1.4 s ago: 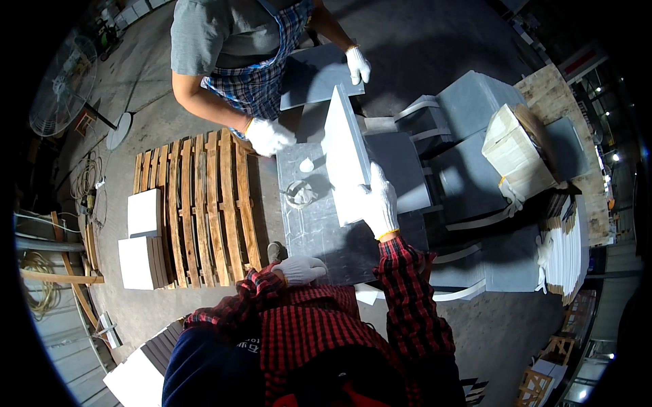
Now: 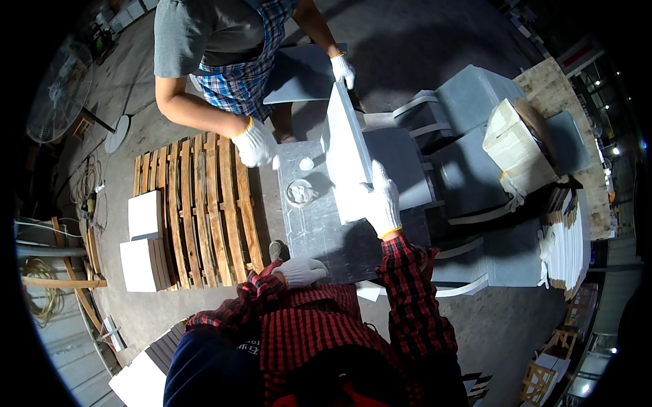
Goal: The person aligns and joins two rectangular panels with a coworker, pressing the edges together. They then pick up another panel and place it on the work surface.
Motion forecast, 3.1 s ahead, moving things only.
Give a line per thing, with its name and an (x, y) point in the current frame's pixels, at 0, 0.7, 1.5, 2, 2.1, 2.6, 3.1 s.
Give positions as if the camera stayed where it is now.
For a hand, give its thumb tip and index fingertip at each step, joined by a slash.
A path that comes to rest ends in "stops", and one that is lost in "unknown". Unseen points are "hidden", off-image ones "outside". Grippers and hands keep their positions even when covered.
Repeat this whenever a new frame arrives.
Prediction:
right hand: (355, 182)/(371, 161) (368, 181)/(375, 161) stops

